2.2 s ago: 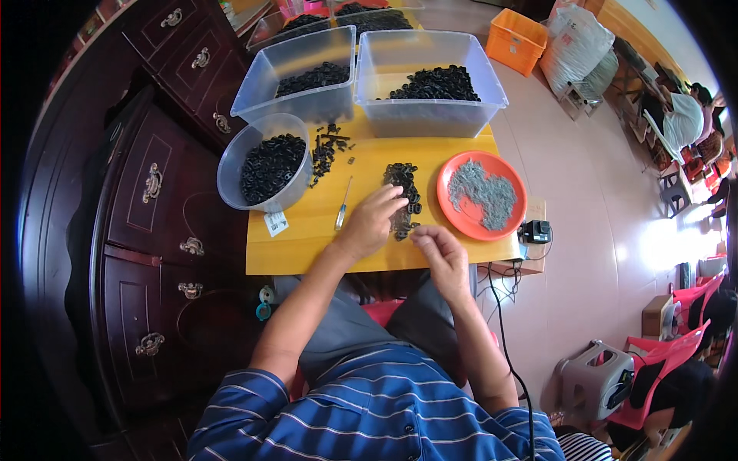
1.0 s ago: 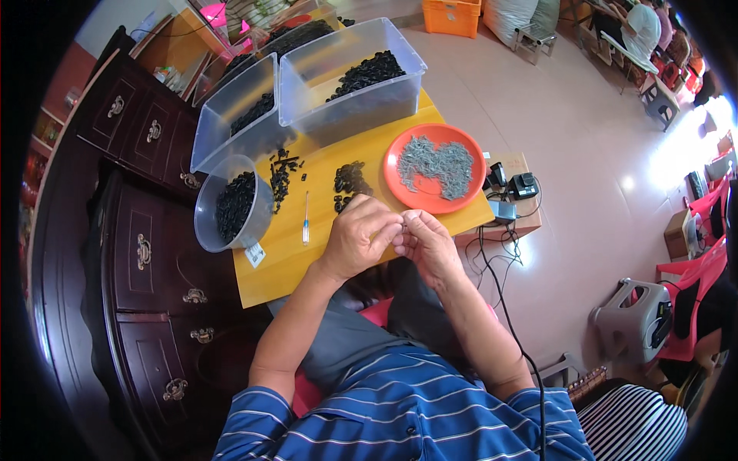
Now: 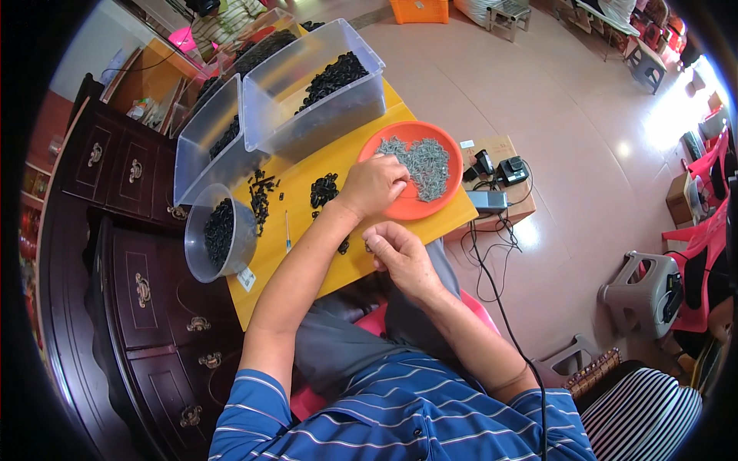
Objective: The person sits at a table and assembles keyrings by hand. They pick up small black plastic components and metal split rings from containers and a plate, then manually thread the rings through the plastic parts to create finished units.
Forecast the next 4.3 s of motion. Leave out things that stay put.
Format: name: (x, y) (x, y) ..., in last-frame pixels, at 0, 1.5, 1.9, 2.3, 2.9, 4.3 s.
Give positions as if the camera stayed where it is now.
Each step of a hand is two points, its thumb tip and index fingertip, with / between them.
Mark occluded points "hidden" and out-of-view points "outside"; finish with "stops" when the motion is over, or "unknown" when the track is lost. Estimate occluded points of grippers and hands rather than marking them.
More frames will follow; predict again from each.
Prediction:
left hand: (403, 182)/(404, 180) (351, 244)/(353, 238) (356, 253)/(352, 236) (355, 253)/(350, 235) (357, 251)/(351, 233) (345, 247)/(344, 237)
right hand: (370, 236)/(366, 239) (374, 243)/(370, 237) (371, 249)/(367, 240) (370, 249)/(366, 242) (371, 250)/(369, 245) (378, 238)/(378, 229)

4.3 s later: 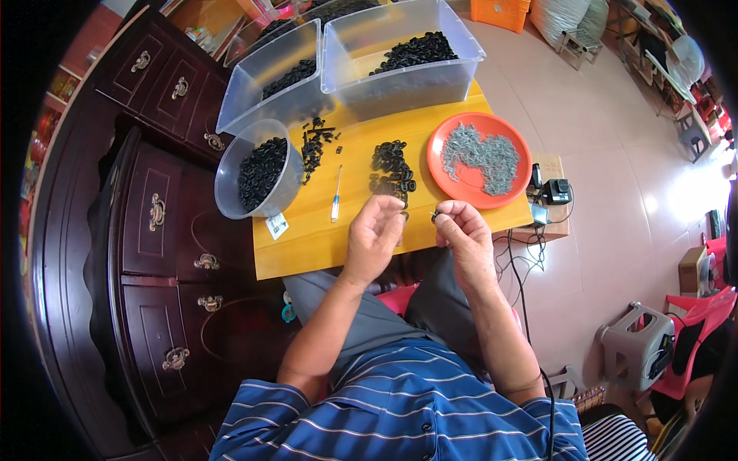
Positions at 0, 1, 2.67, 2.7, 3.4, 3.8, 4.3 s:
small black plastic part: (436, 216) (425, 223) (426, 224) (426, 224) (390, 225) hidden hidden
small black plastic part: (405, 213) (411, 220) (423, 226) (423, 225) (390, 225) hidden hidden
left hand: (401, 217)/(402, 207) (414, 234)/(411, 210) (428, 231)/(429, 214) (427, 231)/(429, 214) (388, 231)/(393, 228) (310, 130)/(315, 115) (338, 147)/(334, 149)
right hand: (440, 216)/(441, 207) (430, 226)/(428, 218) (438, 220)/(432, 222) (438, 220)/(432, 223) (414, 239)/(416, 242) stops

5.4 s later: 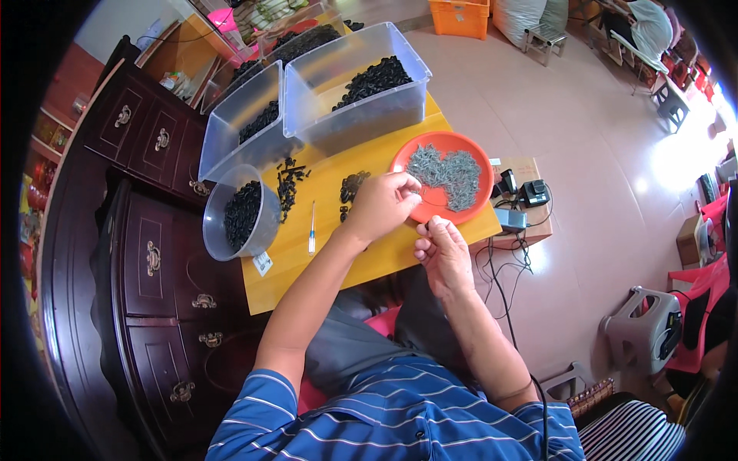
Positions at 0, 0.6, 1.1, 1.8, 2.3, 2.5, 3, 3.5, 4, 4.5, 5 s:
left hand: (416, 197)/(418, 189) (425, 190)/(421, 188) (378, 244)/(374, 240) (373, 262)/(371, 259) (374, 251)/(374, 259) (375, 255)/(376, 260) (378, 266)/(375, 262) stops
right hand: (437, 218)/(430, 223) (428, 221)/(422, 223) (395, 242)/(391, 244) (386, 254)/(382, 262) (385, 259)/(389, 260) (388, 255)/(389, 261) (386, 257)/(386, 264) (389, 255)/(385, 253) (390, 259)/(384, 250) (389, 260)/(387, 252) (390, 261)/(390, 256)

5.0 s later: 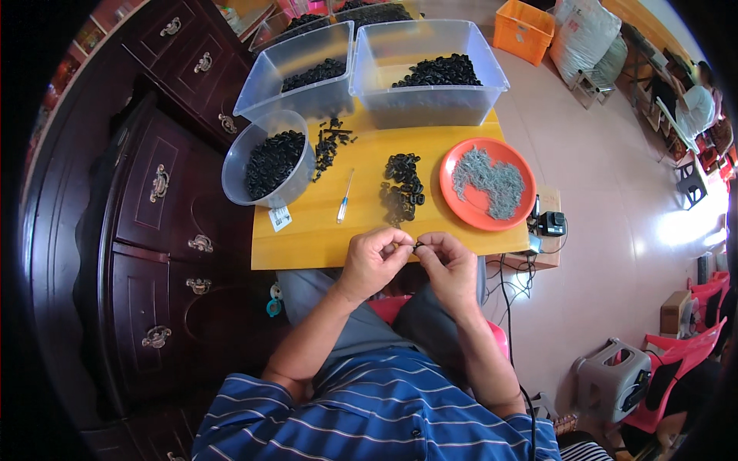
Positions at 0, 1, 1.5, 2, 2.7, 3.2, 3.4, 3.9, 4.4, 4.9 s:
small black plastic part: (417, 245) (421, 243) (423, 240) (424, 240) (451, 225) (452, 225) (445, 229) (424, 241) stops
small black plastic part: hidden hidden (410, 216) (412, 219) (419, 232) (424, 244) (426, 249) (412, 236) (411, 232) (419, 237)
left hand: (407, 247)/(407, 240) (374, 208)/(376, 201) (408, 223)/(410, 210) (411, 220)/(407, 216) (448, 279)/(453, 272) (447, 282)/(454, 271) (425, 254)/(424, 240) (407, 242)/(411, 226) (407, 241)/(411, 223) (415, 243)/(423, 228)
right hand: (422, 249)/(423, 244) (424, 244)/(424, 237) (428, 242)/(426, 235) (429, 242)/(428, 234) (456, 229)/(453, 223) (455, 229)/(454, 223) (450, 232)/(451, 223) (429, 241)/(429, 233) (431, 242)/(431, 232) (427, 242)/(424, 234)

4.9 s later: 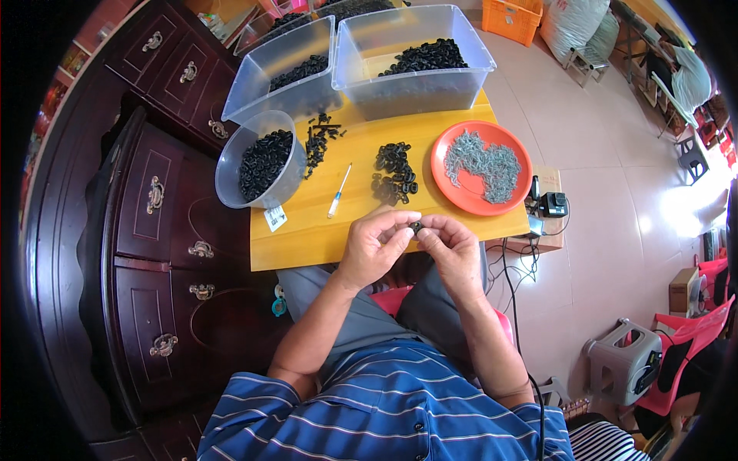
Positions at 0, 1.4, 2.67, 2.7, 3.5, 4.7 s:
left hand: (409, 233)/(417, 217) (427, 235)/(429, 216) (287, 101)/(286, 81) (293, 106)/(293, 86) (375, 199)/(373, 197) (387, 225)/(387, 221)
right hand: (422, 231)/(419, 224) (438, 221)/(432, 224) (409, 250)/(411, 251) stops

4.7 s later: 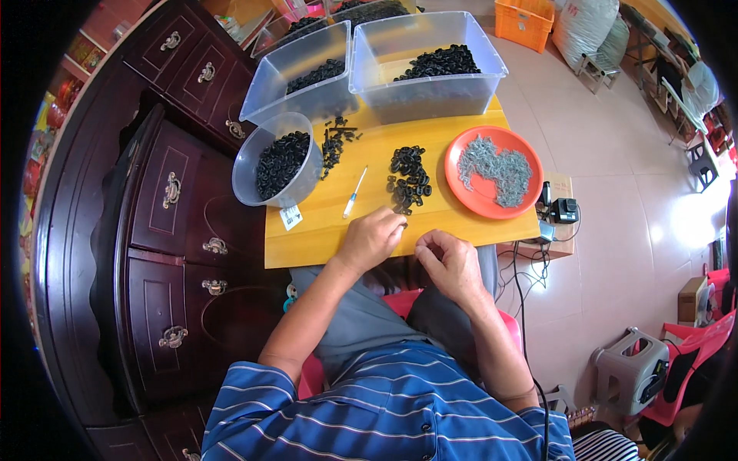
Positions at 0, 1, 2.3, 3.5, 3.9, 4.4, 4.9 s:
small black plastic part: (405, 225) (435, 227) (428, 233) (440, 227) (440, 228) (435, 231) (432, 231)
left hand: (401, 227)/(401, 223) (421, 231)/(429, 227) (418, 233)/(425, 208) (395, 213)/(391, 205) (417, 226)/(420, 217) (419, 234)/(419, 213) (421, 239)/(423, 217)
right hand: (424, 249)/(425, 247) (440, 228)/(439, 218) (432, 235)/(430, 229) (444, 229)/(442, 221) (444, 228)/(442, 221) (439, 229)/(437, 223) (436, 231)/(433, 225)

